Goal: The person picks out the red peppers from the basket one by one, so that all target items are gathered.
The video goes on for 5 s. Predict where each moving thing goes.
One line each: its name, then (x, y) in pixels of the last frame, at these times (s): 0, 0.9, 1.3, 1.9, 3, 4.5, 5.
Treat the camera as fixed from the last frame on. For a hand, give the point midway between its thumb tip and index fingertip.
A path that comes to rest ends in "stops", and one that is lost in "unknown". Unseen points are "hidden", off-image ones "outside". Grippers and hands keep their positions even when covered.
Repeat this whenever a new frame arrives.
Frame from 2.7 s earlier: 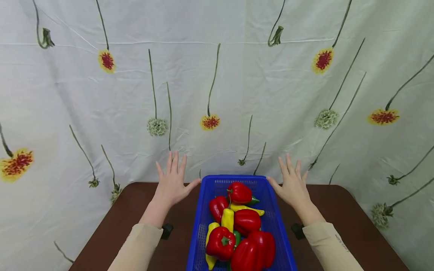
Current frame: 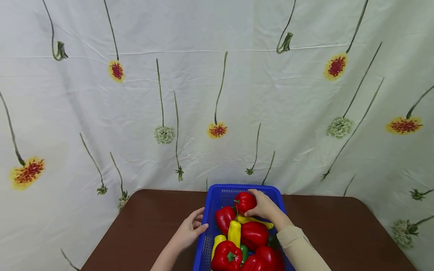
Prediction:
red bell pepper: (245, 202) (249, 203) (256, 197) (285, 192) (310, 224) (301, 222) (302, 222)
right hand: (238, 202) (242, 200) (250, 193) (283, 188) (308, 218) (298, 220) (303, 204)

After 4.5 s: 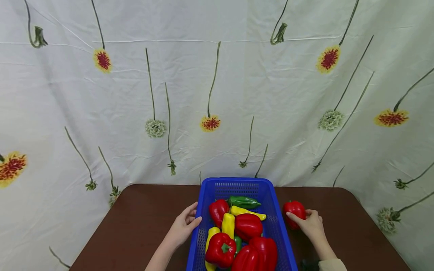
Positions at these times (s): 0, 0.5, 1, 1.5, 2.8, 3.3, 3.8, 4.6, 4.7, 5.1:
red bell pepper: (248, 227) (248, 227) (248, 227) (248, 227) (245, 224) (244, 216) (255, 198) (307, 192) (312, 194) (320, 207)
right hand: (289, 211) (294, 196) (272, 185) (242, 199) (236, 223) (236, 212) (251, 193) (307, 189) (311, 191) (319, 202)

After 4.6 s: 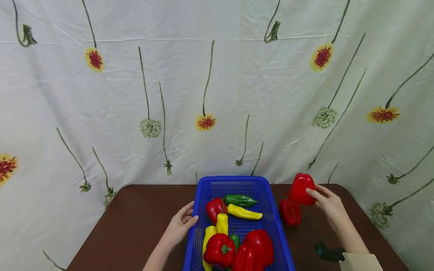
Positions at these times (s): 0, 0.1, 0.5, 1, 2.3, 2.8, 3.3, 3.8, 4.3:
red bell pepper: (302, 189) (307, 191) (315, 203) (313, 212) stops
right hand: (302, 186) (306, 188) (314, 199) (312, 208) (311, 208) (315, 205) (314, 190) (287, 180) (249, 190)

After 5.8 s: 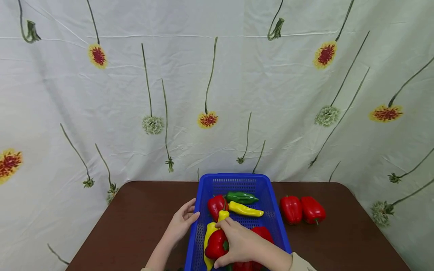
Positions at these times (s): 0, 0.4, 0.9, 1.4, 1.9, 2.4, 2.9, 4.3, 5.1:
red bell pepper: (217, 245) (217, 246) (225, 230) (245, 208) (281, 196) (304, 208) (308, 230) (301, 239) (301, 239)
right hand: (206, 244) (210, 247) (217, 230) (239, 203) (279, 191) (302, 202) (302, 218) (298, 228) (302, 227)

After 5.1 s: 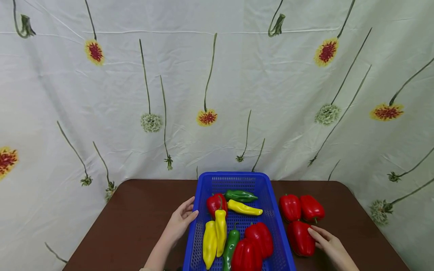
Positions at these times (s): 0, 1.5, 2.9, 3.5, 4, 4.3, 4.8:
red bell pepper: (247, 255) (247, 255) (247, 255) (243, 258) (244, 249) (250, 232) (278, 206)
right hand: (301, 226) (259, 194) (226, 247) (233, 262) (231, 246) (240, 222) (272, 198)

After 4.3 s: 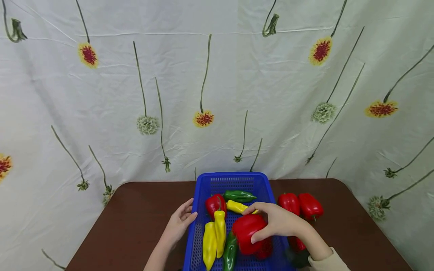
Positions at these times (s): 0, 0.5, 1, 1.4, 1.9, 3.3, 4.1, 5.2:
red bell pepper: (250, 233) (276, 205) (308, 201) (327, 213) (328, 231) (326, 235) stops
right hand: (239, 223) (271, 197) (305, 194) (324, 207) (328, 225) (327, 223) (290, 184) (225, 180)

